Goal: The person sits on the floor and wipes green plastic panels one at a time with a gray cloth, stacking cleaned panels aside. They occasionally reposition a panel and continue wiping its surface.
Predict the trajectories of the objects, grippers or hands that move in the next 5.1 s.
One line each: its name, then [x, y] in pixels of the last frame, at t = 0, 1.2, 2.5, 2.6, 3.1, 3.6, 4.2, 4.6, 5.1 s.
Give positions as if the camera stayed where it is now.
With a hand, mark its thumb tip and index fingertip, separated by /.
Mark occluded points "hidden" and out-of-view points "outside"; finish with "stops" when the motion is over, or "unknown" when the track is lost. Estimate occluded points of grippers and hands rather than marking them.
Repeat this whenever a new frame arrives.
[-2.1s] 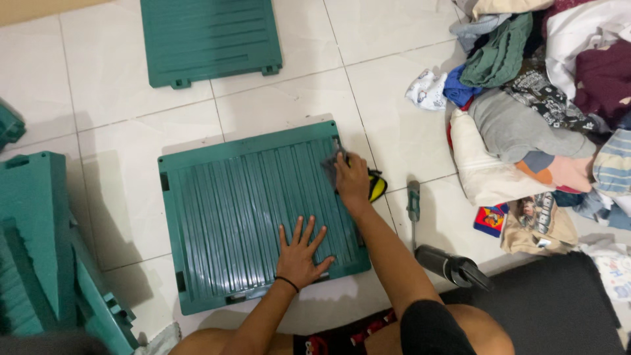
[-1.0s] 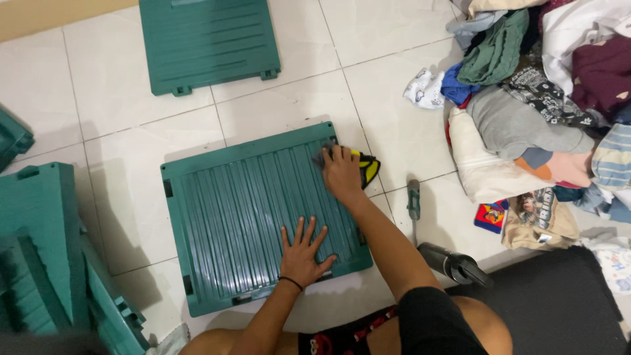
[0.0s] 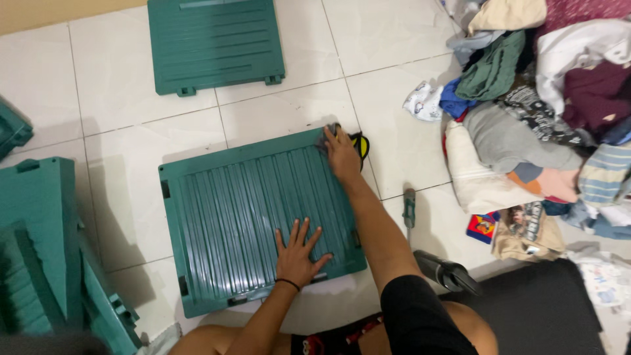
gray and yellow cloth: [347, 145] [366, 235] [374, 239] [374, 238] [380, 239] [384, 239] [392, 262] stops
small green ribbed plastic panel: [22, 292] [22, 292] [106, 176] [148, 165] [234, 172] [225, 178] stops
black spray bottle: [446, 273] [446, 273] [446, 273] [446, 273] [446, 273] [446, 273] [446, 273] [439, 269] [391, 286]
left hand: [331, 257]/[319, 227] outside [110, 351]/[77, 334] [140, 336]/[110, 316] [187, 284]/[187, 265] [197, 268]/[190, 260] [199, 276]/[162, 255] [190, 284]/[160, 256] [195, 290]/[166, 263]
right hand: [324, 141]/[322, 123] [368, 231]/[372, 220] [359, 242]/[363, 229] [359, 242]/[363, 229] [361, 246]/[363, 232] [361, 248]/[364, 235] [453, 255]/[479, 235] [438, 255]/[453, 240] [390, 272]/[405, 261]

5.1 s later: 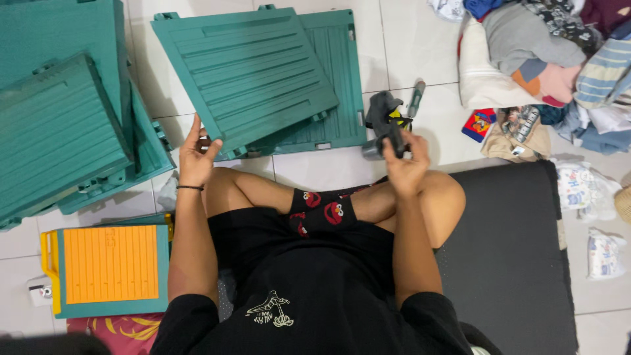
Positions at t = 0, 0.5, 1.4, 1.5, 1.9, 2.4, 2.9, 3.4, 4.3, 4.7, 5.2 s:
small green ribbed plastic panel: [245, 79] [253, 70] [255, 64] [256, 65] [256, 65] [257, 64] [258, 60] [252, 64] [257, 60] [250, 62] [244, 64]
black spray bottle: [385, 140] [353, 161] [343, 163] [345, 163] [326, 172] [298, 163] [343, 151] [328, 102] [362, 119] [421, 124] [463, 123]
right hand: [387, 141]/[402, 131] [345, 161]/[354, 148] [327, 163]/[338, 144] [330, 163]/[339, 142] [320, 175]/[312, 163] [292, 171]/[286, 161] [333, 134]/[332, 128] [316, 79]/[313, 70] [349, 102]/[350, 97] [432, 110]/[438, 98] [462, 103]/[493, 96]

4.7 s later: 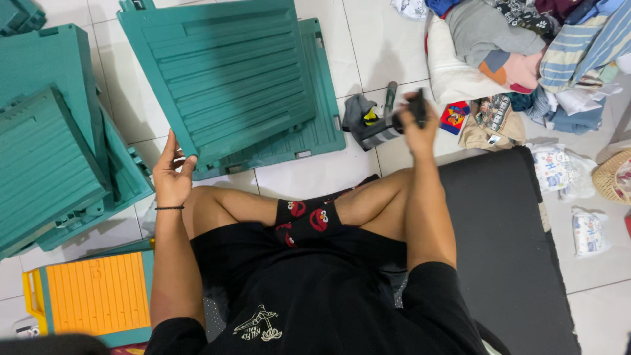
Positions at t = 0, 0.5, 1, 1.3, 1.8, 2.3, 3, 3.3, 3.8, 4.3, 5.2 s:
gray and yellow cloth: [361, 114] [361, 114] [361, 114] [339, 111] [250, 140] [289, 127] [309, 118] [247, 148] [295, 128] [319, 127] [318, 123]
small green ribbed plastic panel: [221, 79] [216, 81] [220, 91] [236, 101] [251, 114] [247, 114] [242, 110] [246, 108] [247, 112] [247, 115] [242, 113]
black spray bottle: [393, 123] [435, 118] [435, 124] stops
left hand: [194, 158]/[171, 131] [192, 157]/[167, 131] [191, 155]/[168, 129] [190, 162]/[170, 137] [192, 153]/[203, 149] [200, 153]/[204, 153] [199, 150]/[209, 156] [196, 154]/[205, 160] [203, 155]/[213, 165] [203, 161]/[216, 169] [200, 158]/[212, 165]
right hand: [403, 108]/[407, 95] [432, 98]/[461, 88] [354, 120]/[373, 94] [346, 113]/[347, 103] [239, 180]/[230, 170] [294, 160]/[287, 149] [309, 148]/[302, 136] [251, 181]/[234, 165] [286, 169]/[278, 138] [319, 165]/[309, 134] [309, 159]/[300, 125]

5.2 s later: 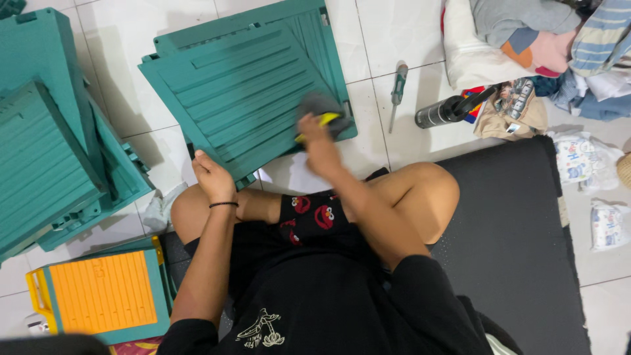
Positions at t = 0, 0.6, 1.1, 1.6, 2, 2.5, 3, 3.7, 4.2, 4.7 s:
gray and yellow cloth: [322, 116] [342, 104] [327, 116] [275, 140] [321, 105] [265, 146] [281, 141] [271, 142] [261, 151] [279, 139]
left hand: [197, 151]/[210, 157] [196, 151]/[209, 156] [194, 147]/[206, 153] [195, 149]/[209, 155] [199, 157]/[212, 157] [199, 164]/[214, 160] [203, 162]/[217, 160] [207, 158]/[209, 155] stops
right hand: [313, 149]/[302, 113] [335, 134]/[333, 97] [327, 150]/[315, 110] [272, 178]/[256, 151] [322, 137]/[308, 109] [274, 183]/[254, 165] [292, 175]/[274, 157] [276, 182]/[256, 164] [267, 189]/[245, 169] [266, 192]/[253, 161]

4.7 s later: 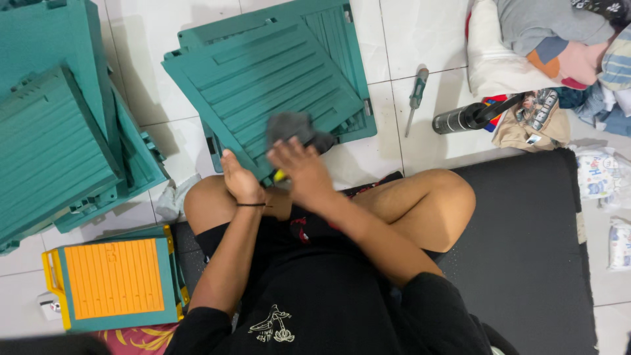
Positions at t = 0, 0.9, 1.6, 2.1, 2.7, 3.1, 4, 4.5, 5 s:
gray and yellow cloth: [296, 136] [285, 149] [347, 112] [298, 146] [282, 145] [338, 105] [334, 109] [332, 120] [343, 114]
left hand: [224, 153]/[230, 146] [229, 152]/[229, 148] [231, 157]/[235, 154] [228, 163]/[238, 159] [231, 155]/[241, 154] [235, 161]/[242, 161] [230, 160]/[235, 162] [235, 163]/[237, 161] [225, 159]/[236, 162]
right hand: [279, 189]/[268, 157] [272, 195]/[268, 159] [344, 142]/[340, 110] [298, 184]/[282, 157] [283, 182]/[260, 157] [329, 139]/[321, 109] [314, 140]/[306, 119] [316, 141]/[305, 125] [325, 122]/[322, 115]

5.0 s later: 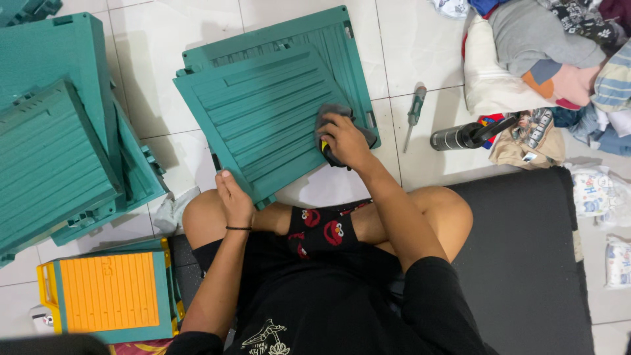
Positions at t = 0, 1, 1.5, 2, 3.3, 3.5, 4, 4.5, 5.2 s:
gray and yellow cloth: [342, 130] [357, 132] [317, 137] [352, 125] [362, 124] [366, 129] [368, 137] [375, 133] [360, 130]
left hand: [224, 173]/[235, 176] [237, 173]/[236, 169] [229, 168]/[230, 165] [226, 167]/[232, 170] [227, 162]/[233, 167] [228, 162]/[233, 163] [228, 162]/[235, 166] [228, 164]/[232, 165] [227, 160]/[232, 161]
right hand: [325, 138]/[322, 130] [341, 125]/[337, 116] [295, 155]/[286, 133] [328, 136]/[323, 117] [344, 136]/[342, 117] [347, 142]/[350, 118] [358, 151]/[358, 126] [364, 143]/[369, 121] [350, 136]/[343, 123]

